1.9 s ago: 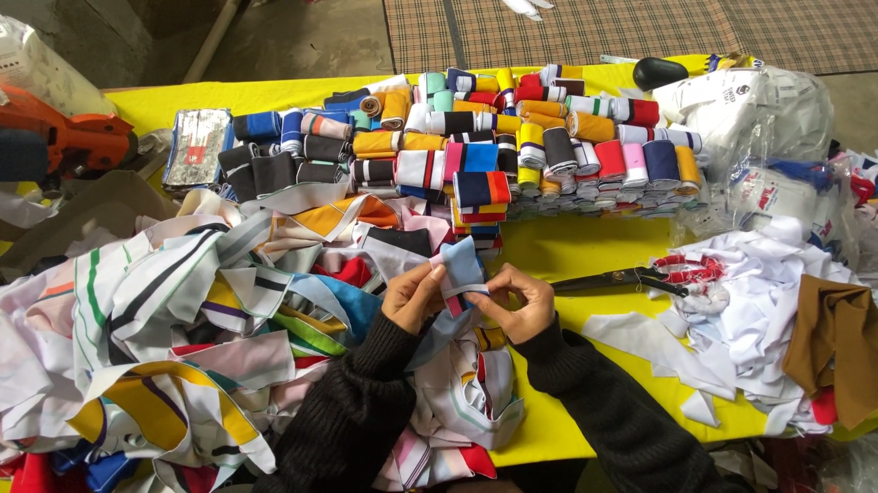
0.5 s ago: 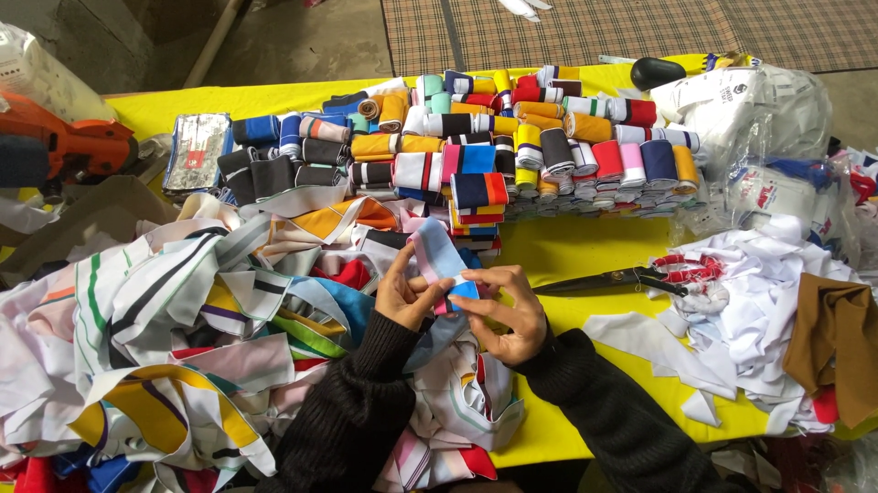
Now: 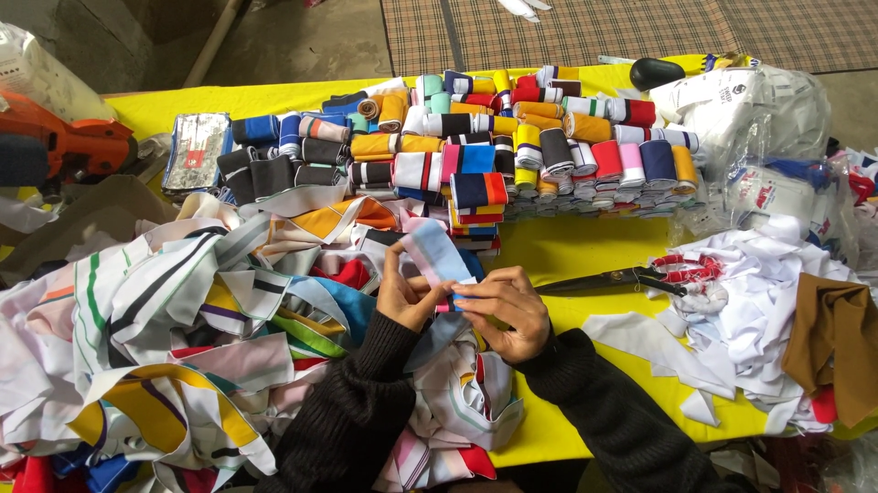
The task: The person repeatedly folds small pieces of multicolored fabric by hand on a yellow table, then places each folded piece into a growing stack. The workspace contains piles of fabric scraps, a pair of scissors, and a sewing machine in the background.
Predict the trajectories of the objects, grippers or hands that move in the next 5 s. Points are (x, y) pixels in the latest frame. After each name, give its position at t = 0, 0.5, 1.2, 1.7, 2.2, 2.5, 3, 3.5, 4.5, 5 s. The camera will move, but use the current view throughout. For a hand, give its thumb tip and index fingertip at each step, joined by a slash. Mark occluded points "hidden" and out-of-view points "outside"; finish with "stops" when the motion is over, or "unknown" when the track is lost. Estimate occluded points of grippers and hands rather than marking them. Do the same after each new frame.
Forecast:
blue and pink fabric strip: (442, 270) (444, 278) (451, 280) (461, 275) (463, 279) (460, 281) (460, 278) (457, 278) (454, 281) (463, 279)
left hand: (446, 284)/(415, 237) (444, 276)/(421, 241) (446, 284)/(429, 229) (459, 295)/(443, 235) (452, 286)/(439, 231) (448, 287)/(436, 233) (454, 289)/(438, 233) (449, 286)/(434, 232) (442, 281)/(437, 234) (460, 293)/(459, 244)
right hand: (465, 310)/(457, 306) (468, 309)/(461, 307) (465, 311)/(460, 309) (466, 299)/(462, 294) (471, 292)/(475, 281) (478, 286)/(482, 280) (470, 294)/(477, 285) (462, 302)/(461, 284) (468, 306)/(459, 302) (469, 291)/(469, 286)

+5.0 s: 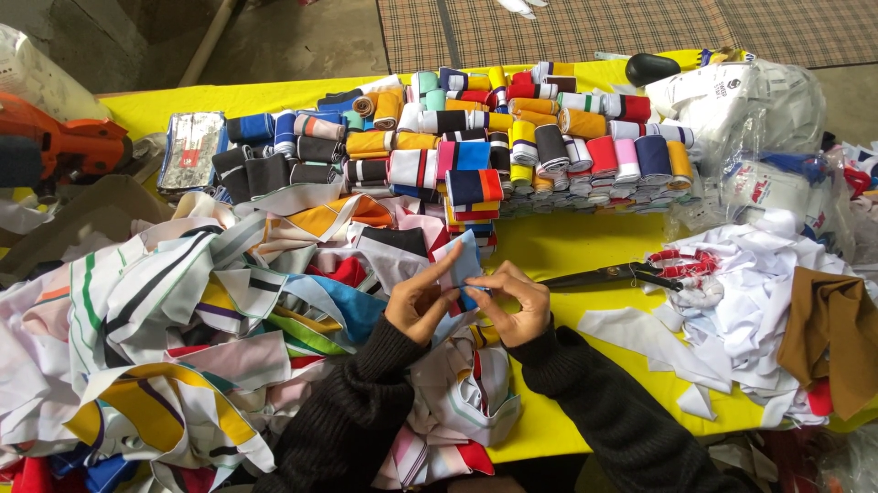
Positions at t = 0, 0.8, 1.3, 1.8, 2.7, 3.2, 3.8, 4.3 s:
left hand: (457, 291)/(455, 242) (448, 286)/(442, 240) (451, 284)/(442, 238) (452, 284)/(439, 234) (455, 289)/(443, 239) (450, 283)/(436, 233) (441, 279)/(433, 236) (468, 309)/(452, 241)
right hand: (466, 290)/(466, 285) (471, 284)/(474, 277) (469, 289)/(471, 288) (468, 290)/(468, 285) (469, 291)/(465, 279) (465, 307)/(453, 299) (466, 313)/(451, 304) (475, 286)/(473, 280)

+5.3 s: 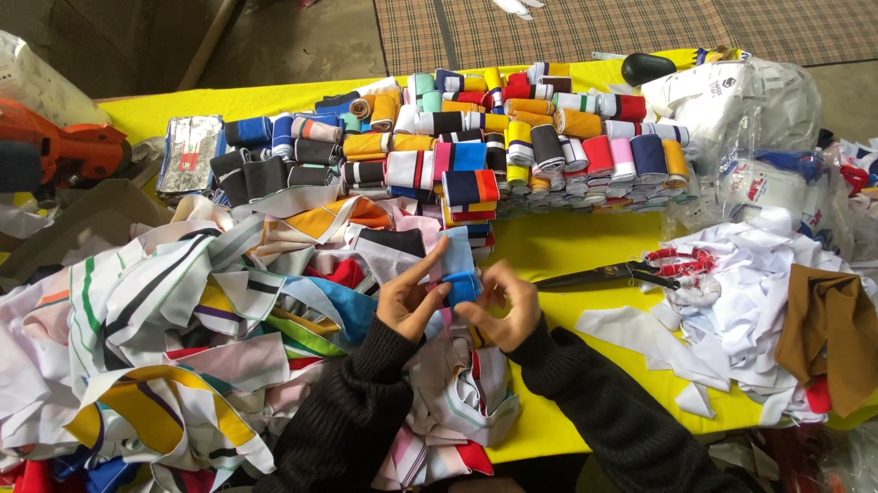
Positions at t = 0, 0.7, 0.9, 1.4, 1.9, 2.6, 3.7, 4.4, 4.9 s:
blue and pink fabric strip: (457, 277) (438, 266) (450, 272) (454, 274) stops
left hand: (448, 284)/(440, 239) (429, 272)/(413, 229) (443, 282)/(427, 236) (449, 286)/(435, 238) (454, 285)/(442, 238) (453, 281)/(446, 236) (446, 284)/(437, 237) (443, 287)/(430, 235) (444, 290)/(436, 238)
right hand: (455, 308)/(475, 297) (464, 302)/(475, 304) (463, 291)/(481, 281) (468, 288)/(476, 269) (477, 278)/(480, 272) (473, 283)/(476, 276) (466, 294)/(478, 272) (468, 297)/(454, 288) (468, 305)/(458, 299)

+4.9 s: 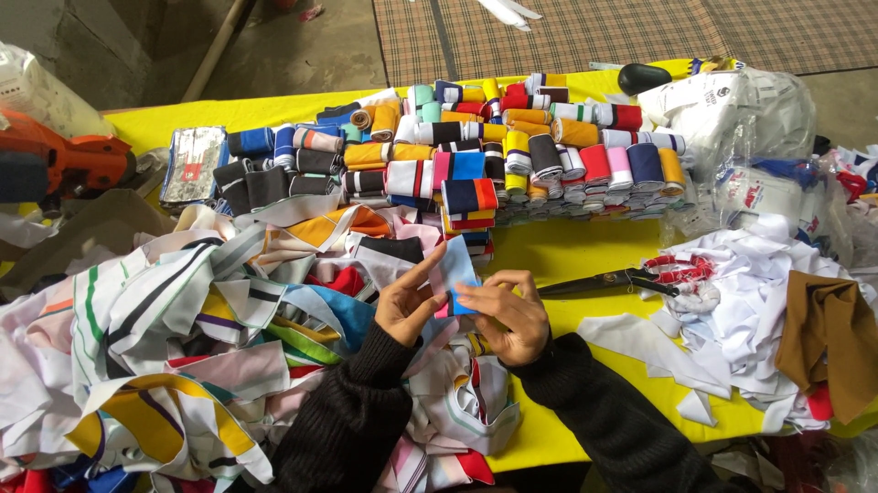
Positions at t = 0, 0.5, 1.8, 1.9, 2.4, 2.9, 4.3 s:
left hand: (444, 296)/(436, 244) (436, 288)/(444, 240) (456, 302)/(459, 250) (454, 301)/(457, 251) (445, 299)/(448, 248) (441, 293)/(438, 241) (449, 296)/(460, 255)
right hand: (467, 310)/(457, 304) (465, 303)/(457, 297) (458, 302)/(460, 295) (456, 304)/(460, 297) (458, 300)/(457, 288) (450, 314)/(451, 288) (457, 300)/(464, 281)

